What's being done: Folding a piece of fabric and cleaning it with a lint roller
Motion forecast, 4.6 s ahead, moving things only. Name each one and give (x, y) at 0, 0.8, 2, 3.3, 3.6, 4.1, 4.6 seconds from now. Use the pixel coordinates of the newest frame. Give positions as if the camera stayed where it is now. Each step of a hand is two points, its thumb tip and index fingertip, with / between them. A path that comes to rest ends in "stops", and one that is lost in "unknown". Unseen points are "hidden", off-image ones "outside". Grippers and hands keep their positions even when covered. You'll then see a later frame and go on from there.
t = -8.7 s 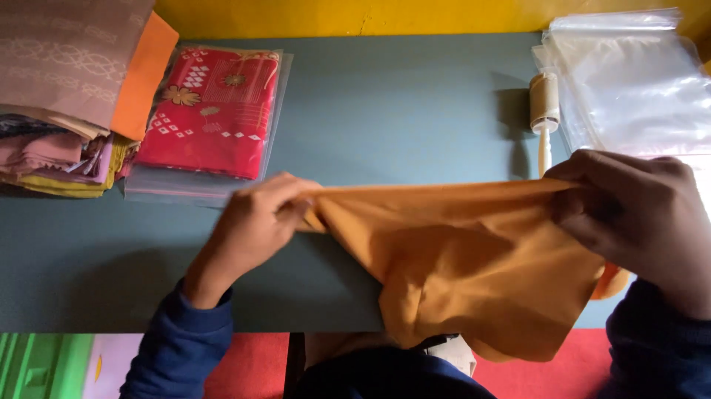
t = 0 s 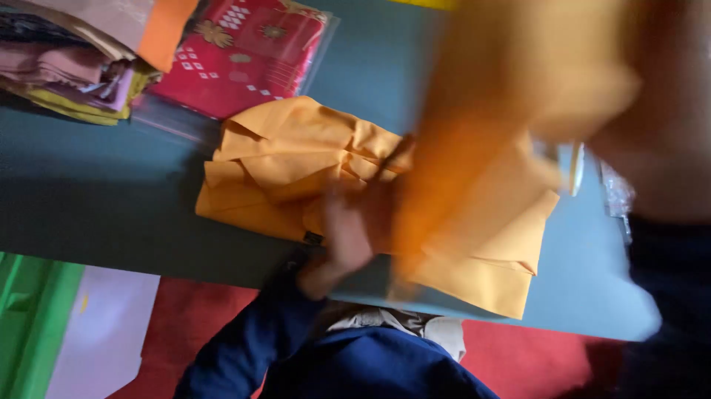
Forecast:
yellow-orange garment with tag: (428, 194) (358, 201) (521, 246) (421, 216) (420, 220) (411, 238) (411, 238)
left hand: (340, 178)/(375, 148) (188, 181)/(179, 123) (461, 195)/(492, 163) (409, 209)/(439, 159) (410, 196)/(438, 141) (412, 282)/(373, 257) (426, 274)/(427, 207)

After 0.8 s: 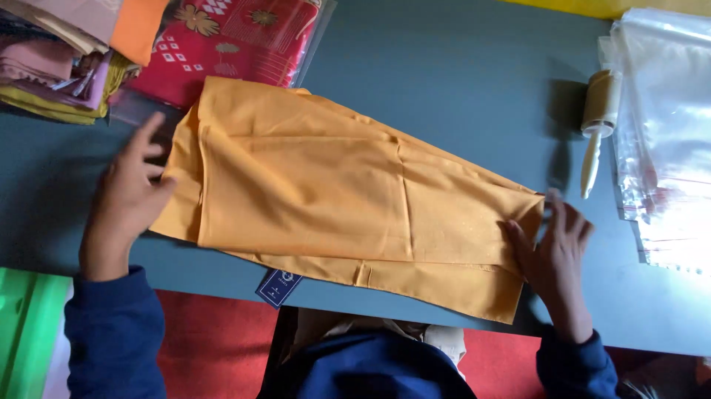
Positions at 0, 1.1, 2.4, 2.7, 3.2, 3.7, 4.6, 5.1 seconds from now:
yellow-orange garment with tag: (355, 199) (534, 246) (430, 213) (431, 220) (444, 237) (434, 240) (183, 257) (135, 170)
left hand: (172, 181)/(159, 118) (466, 192)/(500, 158) (411, 207)/(443, 154) (411, 193)/(442, 133) (414, 291)/(372, 263) (429, 277)/(429, 205) (202, 279)/(191, 201) (70, 140)/outside
right hand: (506, 225)/(552, 191) outside (502, 196)/(518, 154) (517, 169)/(523, 158) (481, 324)/(493, 279) (420, 282)/(437, 206) (435, 264)/(439, 213) (434, 261)/(438, 215)

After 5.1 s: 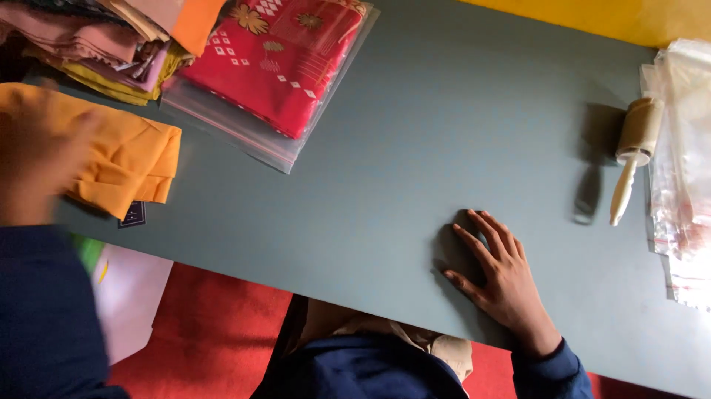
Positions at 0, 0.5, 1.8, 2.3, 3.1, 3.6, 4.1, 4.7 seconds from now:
yellow-orange garment with tag: (94, 150) (94, 150) (94, 150) (94, 150) (94, 150) (94, 150) (94, 150) (74, 126)
dusty pink patterned fabric: (150, 9) (150, 9) hidden (477, 143) (451, 177) (450, 182) stops
left hand: (123, 117)/(64, 89) (151, 89)/(89, 61) unknown
right hand: (446, 272)/(455, 227) (446, 272)/(455, 227) (389, 215)/(386, 166) (567, 132)/(528, 81) (533, 264)/(530, 261) (506, 193)/(512, 145) stops

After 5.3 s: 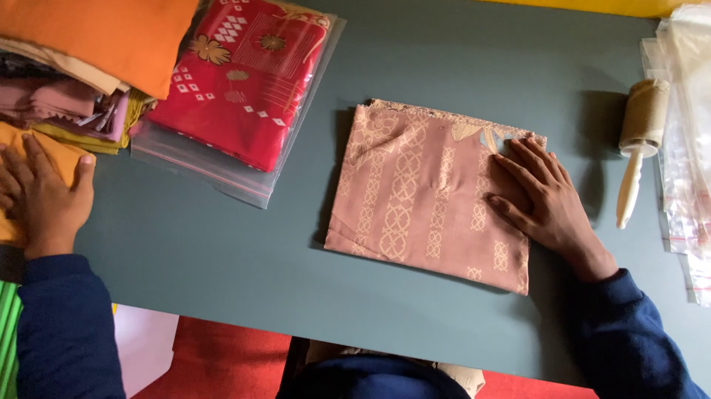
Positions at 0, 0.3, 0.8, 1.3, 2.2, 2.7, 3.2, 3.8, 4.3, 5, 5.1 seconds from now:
yellow-orange garment with tag: (39, 172) (33, 175) (14, 177) (26, 180) (56, 189) (56, 189) (24, 167) hidden hidden outside outside
left hand: (82, 160)/(20, 136) (106, 167)/(14, 136) (74, 191)/(3, 162) unknown
right hand: (493, 204)/(497, 157) (494, 204)/(497, 157) (493, 205)/(496, 158) (492, 203)/(495, 157) (516, 182)/(544, 143) (508, 193)/(539, 140) (509, 189)/(527, 144) (508, 189)/(520, 149) (513, 190)/(524, 150) (515, 189)/(531, 146) (515, 190)/(541, 144)

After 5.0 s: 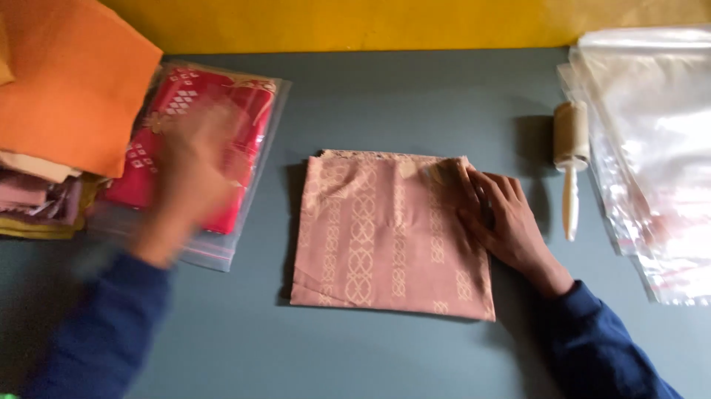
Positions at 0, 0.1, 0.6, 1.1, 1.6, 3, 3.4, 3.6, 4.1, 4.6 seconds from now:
dusty pink patterned fabric: (391, 235) (391, 235) (391, 235) (391, 235) (391, 235) (389, 236) (412, 120) (413, 155) (413, 228) (401, 243)
left hand: (228, 152)/(231, 113) (301, 205)/(306, 167) (360, 276)/(366, 226) (365, 286)/(376, 243) (364, 287)/(375, 243) (295, 204)/(323, 192) (302, 22)/(299, 25) unknown
right hand: (461, 212)/(468, 171) (462, 213)/(477, 167) (461, 213)/(478, 172) (461, 211)/(475, 176) (461, 210)/(478, 181) (492, 241)/(483, 233) (560, 25)/(568, 14) unknown

